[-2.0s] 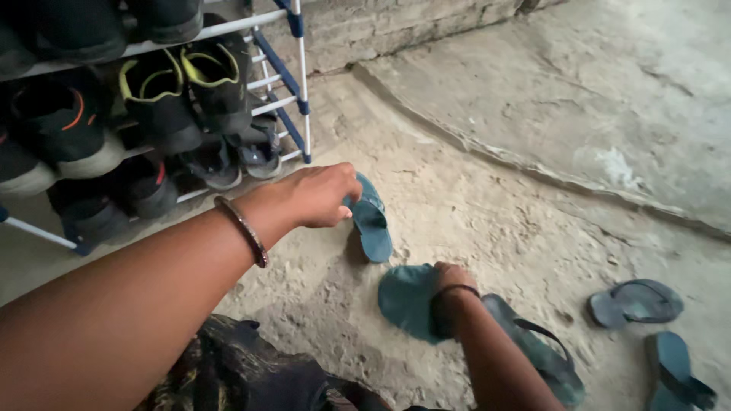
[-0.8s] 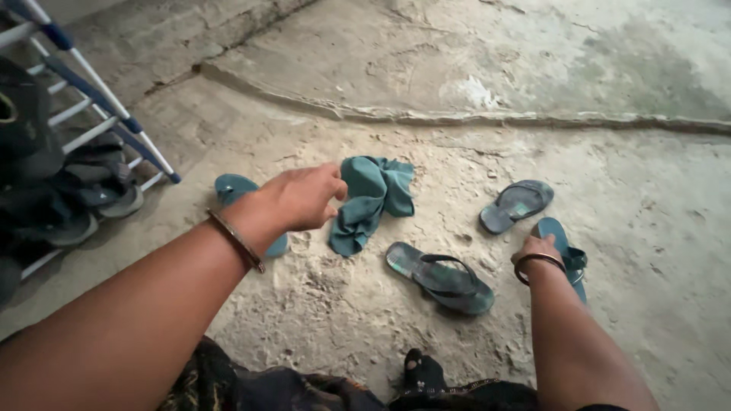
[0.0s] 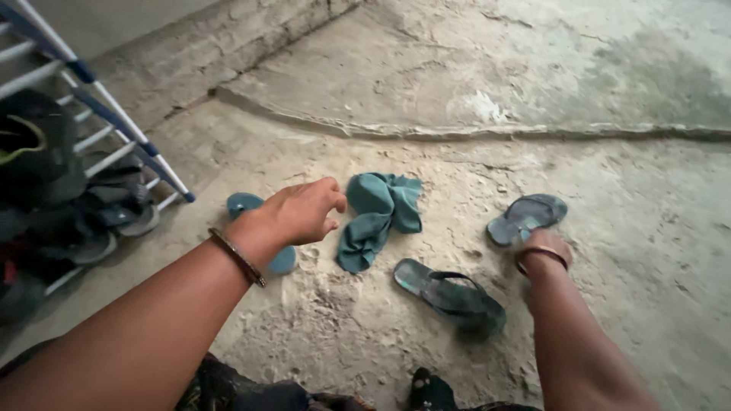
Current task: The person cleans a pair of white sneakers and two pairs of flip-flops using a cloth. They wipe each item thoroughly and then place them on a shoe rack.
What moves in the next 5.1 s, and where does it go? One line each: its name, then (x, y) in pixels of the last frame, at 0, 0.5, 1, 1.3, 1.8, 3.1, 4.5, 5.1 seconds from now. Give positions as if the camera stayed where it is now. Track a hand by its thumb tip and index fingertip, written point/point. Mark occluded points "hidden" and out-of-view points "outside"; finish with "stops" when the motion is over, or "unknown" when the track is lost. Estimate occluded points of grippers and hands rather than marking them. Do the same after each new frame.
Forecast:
teal strapped flip-flop: (259, 232) (259, 232) (259, 232) (259, 232) (259, 232) (272, 205) (287, 210) (287, 210)
teal strapped flip-flop: (539, 253) (300, 202) (148, 240) (130, 187) (132, 232) (153, 233) (180, 238) (215, 229)
left hand: (333, 230)/(339, 214) (234, 238)/(240, 214) (175, 243)/(182, 224) (181, 236)/(172, 206) (177, 242)/(159, 228) (182, 261)/(169, 233) (182, 252)/(174, 228) (149, 267)/(145, 247)
right hand: (527, 247)/(534, 242) (351, 179)/(348, 177) (244, 218)/(230, 216) (187, 202)/(167, 197) (247, 211)/(240, 194) (273, 235)/(286, 213) (225, 246)/(246, 219) (220, 270)/(234, 210)

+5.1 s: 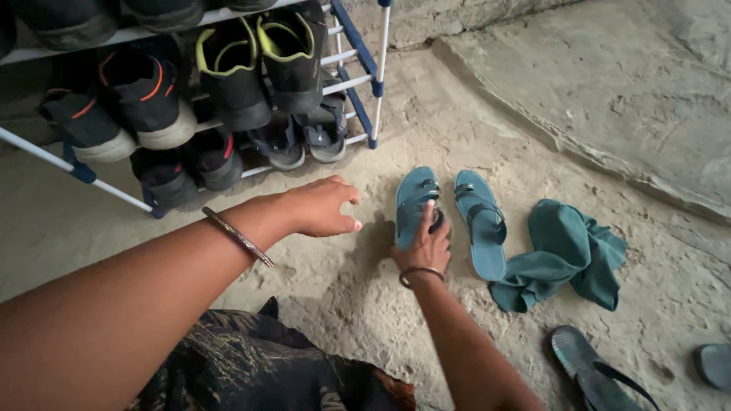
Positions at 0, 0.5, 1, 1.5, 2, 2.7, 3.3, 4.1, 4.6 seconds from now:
teal cloth: (564, 256) (564, 256) (564, 256) (584, 261) (541, 267) (518, 263) (513, 258) (446, 254) (491, 275)
teal strapped flip-flop: (417, 215) (466, 131) (449, 183) (435, 238) (435, 238) (431, 226) (431, 220) (430, 207) (426, 223)
left hand: (355, 229)/(353, 203) (373, 227)/(373, 200) (391, 235)/(393, 208) (390, 255)/(393, 228) (428, 230)/(424, 211) (423, 228)/(423, 207) (410, 242)/(419, 198) (408, 225)/(420, 204) (414, 228)/(417, 211)
right hand: (391, 249)/(434, 199) (431, 191)/(457, 163) (436, 240)/(447, 207) (534, 243)/(557, 218) (552, 249)/(551, 252) (566, 259)/(562, 257) (522, 247)/(528, 242) (426, 237)/(430, 223) (504, 248)/(504, 251)

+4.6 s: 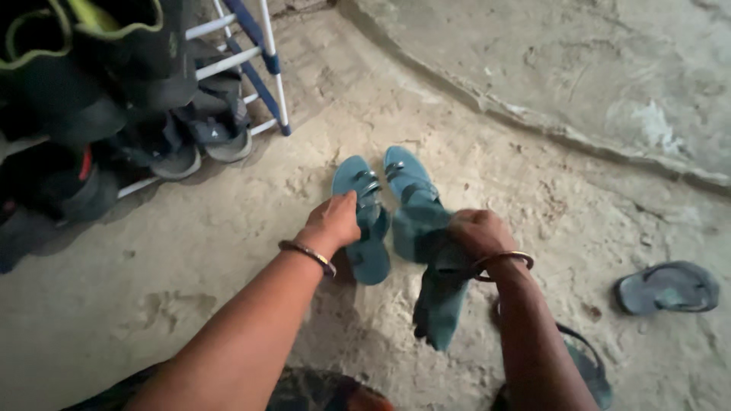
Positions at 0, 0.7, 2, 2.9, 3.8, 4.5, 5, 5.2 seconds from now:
teal cloth: (439, 263) (421, 240) (483, 242) (460, 229) (404, 199) (432, 221) (454, 222) (446, 223)
teal strapped flip-flop: (411, 192) (411, 192) (417, 257) (411, 258) (408, 268) (393, 263) (404, 246) (402, 247)
teal strapped flip-flop: (362, 218) (365, 218) (388, 220) (350, 235) (369, 229) (365, 225) (392, 207) (386, 210)
left hand: (351, 225)/(351, 203) (353, 235)/(368, 186) (396, 249)/(402, 214) (384, 237)/(405, 214) (362, 263)/(349, 201) (353, 263)/(344, 204) (387, 245)/(374, 183) (382, 256)/(373, 193)
right hand: (448, 231)/(448, 232) (413, 234)/(421, 217) (489, 222)/(490, 216) (466, 242)/(462, 223) (421, 205)/(403, 186) (398, 220)/(397, 197) (453, 222)/(444, 196) (447, 231)/(438, 206)

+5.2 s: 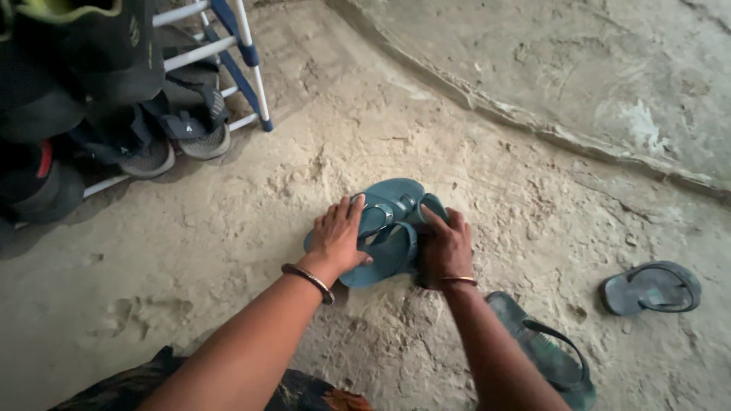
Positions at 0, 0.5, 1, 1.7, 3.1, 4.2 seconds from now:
teal cloth: (435, 228) (531, 266) (517, 264) stops
teal strapped flip-flop: (388, 251) (403, 253) (415, 265) (486, 168) (443, 172) (432, 223)
teal strapped flip-flop: (372, 213) (371, 222) (352, 230) (364, 225) (351, 211) (386, 169)
left hand: (368, 260)/(359, 195) (355, 251)/(342, 208) (334, 281)/(323, 227) (361, 274)/(330, 208) (331, 216)/(325, 197) (310, 208)/(311, 187)
right hand: (434, 235)/(425, 209) (457, 239)/(474, 224) (433, 259)/(425, 234) (457, 220)/(501, 185) (443, 211)/(473, 178) (372, 208)/(385, 178)

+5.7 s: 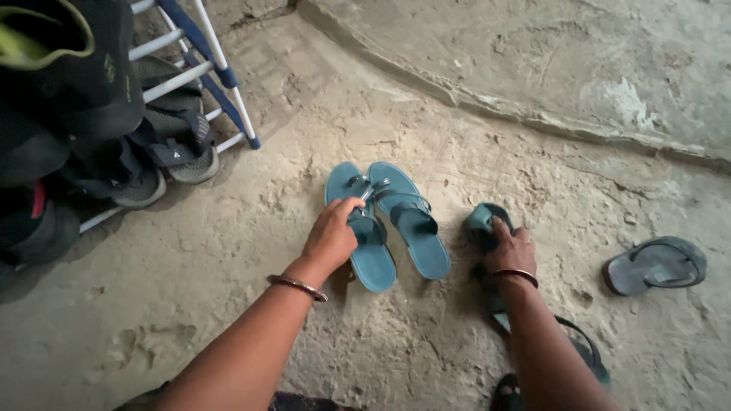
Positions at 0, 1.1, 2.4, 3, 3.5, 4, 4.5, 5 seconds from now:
teal cloth: (488, 234) (422, 209) (449, 185) (399, 209) (519, 232) (513, 236) stops
teal strapped flip-flop: (409, 219) (399, 261) (376, 216) (347, 214) (399, 230) (396, 214) (395, 206) (386, 197)
teal strapped flip-flop: (360, 226) (353, 246) (343, 242) (343, 271) (350, 228) (351, 202) (346, 202) (330, 186)
left hand: (343, 228)/(359, 205) (376, 236)/(377, 240) (363, 237)/(364, 236) (362, 236)/(361, 235) (377, 223)/(377, 222) (379, 252)/(346, 188) (380, 255)/(340, 193) (342, 238)/(306, 186)
right hand: (493, 246)/(494, 217) (431, 218)/(433, 209) (465, 177)/(466, 170) (421, 225)/(414, 218) (461, 232)/(477, 204) (376, 269)/(410, 210) (393, 250)/(420, 205) (389, 247)/(397, 205)

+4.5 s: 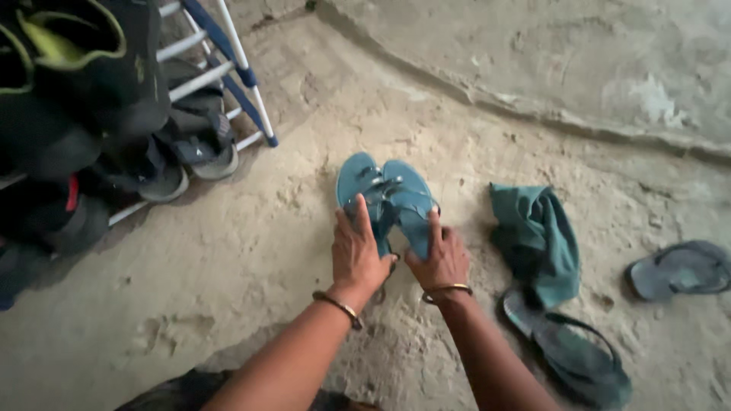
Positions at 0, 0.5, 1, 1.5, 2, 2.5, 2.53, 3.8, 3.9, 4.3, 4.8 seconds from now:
teal strapped flip-flop: (411, 208) (402, 199) (407, 192) (394, 180) hidden hidden hidden hidden hidden hidden hidden
teal strapped flip-flop: (362, 203) (346, 187) (342, 181) (327, 184) hidden hidden hidden hidden hidden hidden hidden
left hand: (395, 258)/(355, 195) (357, 239)/(322, 187) (341, 236)/(328, 180) (380, 195)/(305, 188) unknown
right hand: (409, 252)/(437, 207) (405, 249)/(414, 207) (409, 245)/(417, 204) (398, 214)/(421, 184) unknown

